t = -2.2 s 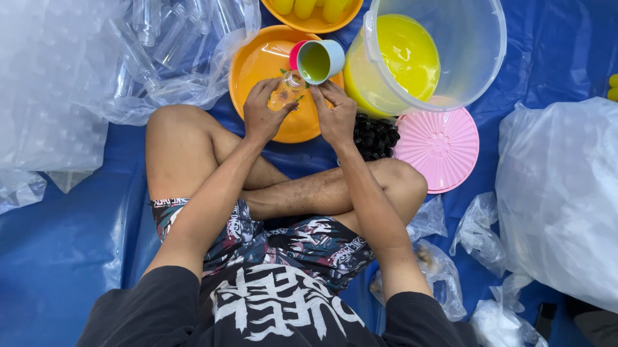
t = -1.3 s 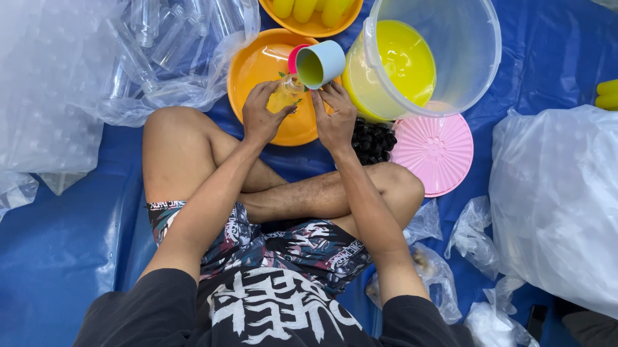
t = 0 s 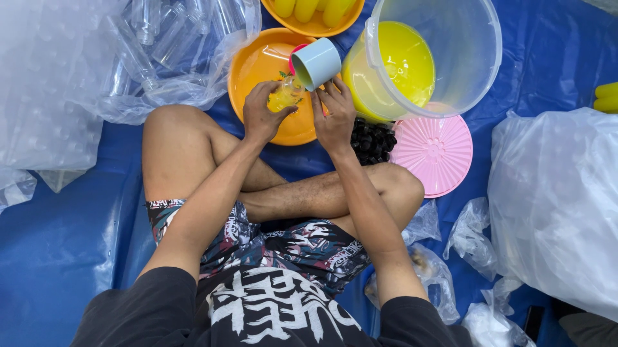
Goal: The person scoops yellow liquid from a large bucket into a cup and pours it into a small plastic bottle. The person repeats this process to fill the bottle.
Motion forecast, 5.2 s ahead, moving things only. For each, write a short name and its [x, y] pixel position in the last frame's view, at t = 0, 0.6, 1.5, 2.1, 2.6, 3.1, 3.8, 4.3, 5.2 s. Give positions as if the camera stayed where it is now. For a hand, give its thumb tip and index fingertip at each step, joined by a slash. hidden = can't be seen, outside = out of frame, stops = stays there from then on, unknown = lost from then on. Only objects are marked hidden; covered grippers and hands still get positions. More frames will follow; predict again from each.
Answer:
light blue plastic cup: [316, 64] [310, 65] [384, 36] [420, 64] [397, 54] [407, 52] [411, 50] [405, 57] [355, 32]
right hand: [312, 90]/[311, 87] [311, 92]/[311, 86] [380, 71]/[372, 71] [427, 67]/[430, 67] [409, 47]/[406, 63] [414, 57]/[415, 66] [416, 64]/[420, 70] [412, 72]/[414, 76] [351, 68]/[347, 67]

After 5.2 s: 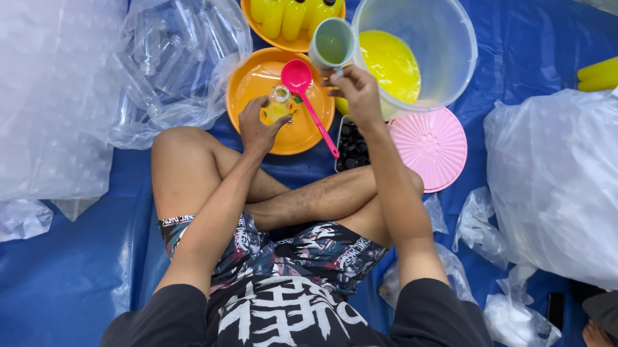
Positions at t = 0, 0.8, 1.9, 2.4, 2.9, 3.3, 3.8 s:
light blue plastic cup: [331, 44] [303, 76] [305, 76] [305, 76] [302, 77] [305, 76] [344, 47]
right hand: [332, 77]/[328, 77] [297, 111]/[298, 103] [302, 111]/[303, 104] [305, 110]/[306, 102] [307, 108]/[306, 102] [303, 110]/[304, 103] [329, 90]/[329, 74]

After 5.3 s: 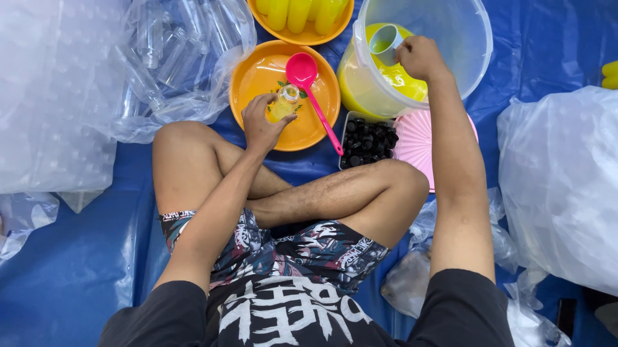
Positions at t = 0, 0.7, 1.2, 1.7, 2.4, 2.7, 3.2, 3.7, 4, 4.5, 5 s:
light blue plastic cup: [385, 44] [380, 39] [397, 22] [369, 8] [315, 66] [311, 69] [312, 70] [311, 71] [312, 70] [312, 71] [306, 71]
right hand: [403, 49]/[395, 62] [398, 36]/[395, 51] [421, 23]/[410, 36] [382, 33]/[372, 41] [308, 91]/[305, 100] [305, 95]/[300, 97] [307, 96]/[303, 95] [307, 97]/[304, 95] [309, 96]/[307, 93] stops

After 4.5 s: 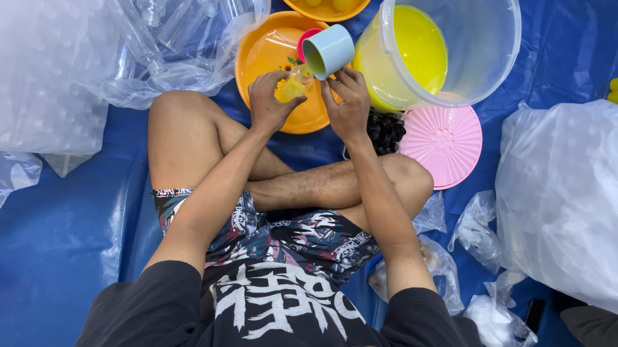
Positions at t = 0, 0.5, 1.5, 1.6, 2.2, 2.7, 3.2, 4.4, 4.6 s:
light blue plastic cup: [328, 52] [323, 52] [470, 14] [454, 15] [414, 48] [434, 20] [414, 17] [339, 62] [339, 62]
right hand: [323, 79]/[322, 77] [322, 79]/[323, 76] [479, 30]/[458, 44] [467, 17]/[453, 36] [416, 51]/[419, 53] [448, 23]/[436, 43] [410, 54]/[401, 58] [334, 88]/[328, 88] [332, 87]/[326, 84]

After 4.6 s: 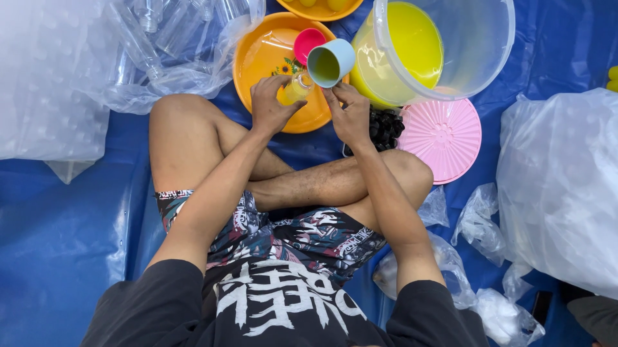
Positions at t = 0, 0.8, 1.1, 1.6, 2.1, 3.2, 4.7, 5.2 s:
right hand: [325, 88]/[318, 84] [323, 89]/[320, 80] [324, 88]/[321, 80] [324, 88]/[323, 82] [324, 87]/[326, 86] [407, 59]/[403, 64] [331, 78]/[322, 89] [321, 88]/[313, 97]

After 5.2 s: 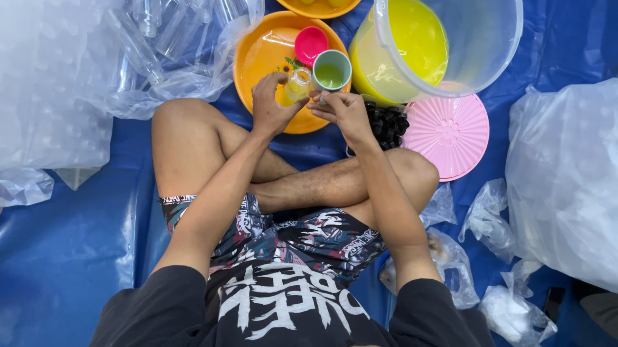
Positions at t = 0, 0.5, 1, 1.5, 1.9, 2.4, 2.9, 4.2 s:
light blue plastic cup: [331, 71] [337, 64] [336, 65] [335, 64] [332, 63] [326, 63] [351, 43] [411, 33]
right hand: [320, 92]/[313, 101] [327, 90]/[321, 93] [323, 88]/[320, 88] [323, 89]/[323, 86] [325, 89]/[325, 85] [322, 88]/[323, 86] [374, 61]/[363, 78] [421, 30]/[423, 43]

